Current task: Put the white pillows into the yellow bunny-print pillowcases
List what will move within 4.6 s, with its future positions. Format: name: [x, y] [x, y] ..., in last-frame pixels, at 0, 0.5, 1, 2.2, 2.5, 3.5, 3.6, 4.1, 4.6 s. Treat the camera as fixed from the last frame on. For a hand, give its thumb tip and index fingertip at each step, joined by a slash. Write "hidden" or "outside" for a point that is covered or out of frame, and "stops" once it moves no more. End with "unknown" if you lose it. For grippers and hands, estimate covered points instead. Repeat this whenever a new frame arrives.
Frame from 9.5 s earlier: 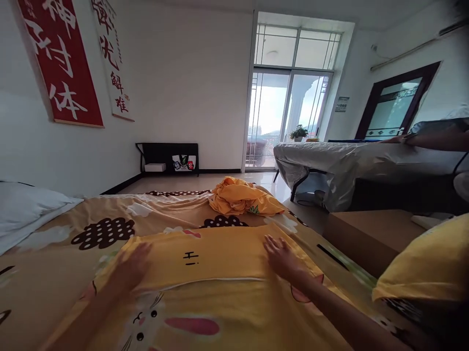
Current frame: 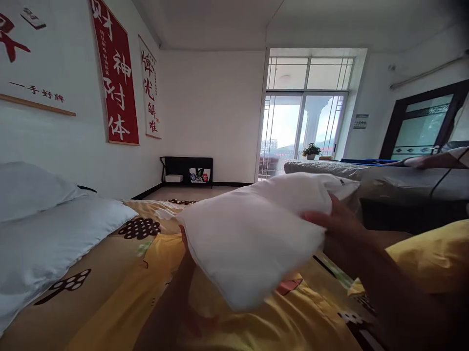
white pillow: [256, 234] [269, 209] [249, 204] [232, 219] [235, 219] [253, 222] [255, 223] [256, 214] [254, 218]
right hand: [297, 207]/[296, 192] [327, 209]/[344, 217] [270, 147]/[299, 113] [230, 174]/[226, 175] [230, 177]/[230, 180] [206, 227]/[216, 214] [210, 225]/[219, 211] [228, 231]/[241, 202] [232, 226]/[249, 191]

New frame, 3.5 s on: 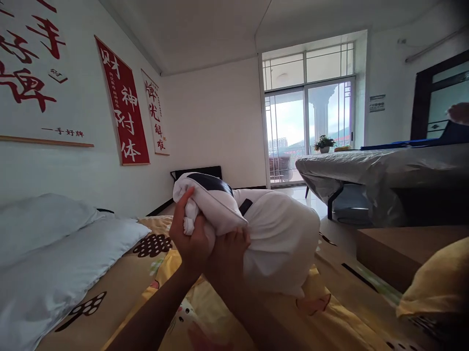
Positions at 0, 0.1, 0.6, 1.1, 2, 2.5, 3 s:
yellow bunny-print pillowcase: [216, 317] [216, 317] [216, 317] [216, 317] [216, 317] [224, 326] [194, 311]
white pillow: [253, 234] [254, 235] [250, 226] [250, 230] [250, 211] [266, 180] [249, 267]
left hand: [197, 214]/[193, 192] [199, 218]/[196, 196] [213, 243]/[215, 182] [232, 227]/[225, 209] [246, 233]/[248, 205] [237, 350]/[238, 334] [200, 335]/[207, 341]
right hand: [205, 243]/[215, 228] [209, 240]/[218, 224] [226, 247]/[237, 213] [230, 240]/[243, 200] unknown

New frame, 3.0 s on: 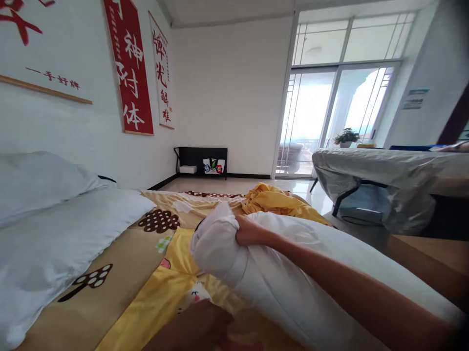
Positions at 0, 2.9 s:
yellow bunny-print pillowcase: [216, 302] [232, 313]
white pillow: [293, 268] [298, 258]
left hand: [228, 334]/[234, 338] [225, 239]/[215, 248]
right hand: [240, 238]/[233, 238] [232, 266]/[229, 260]

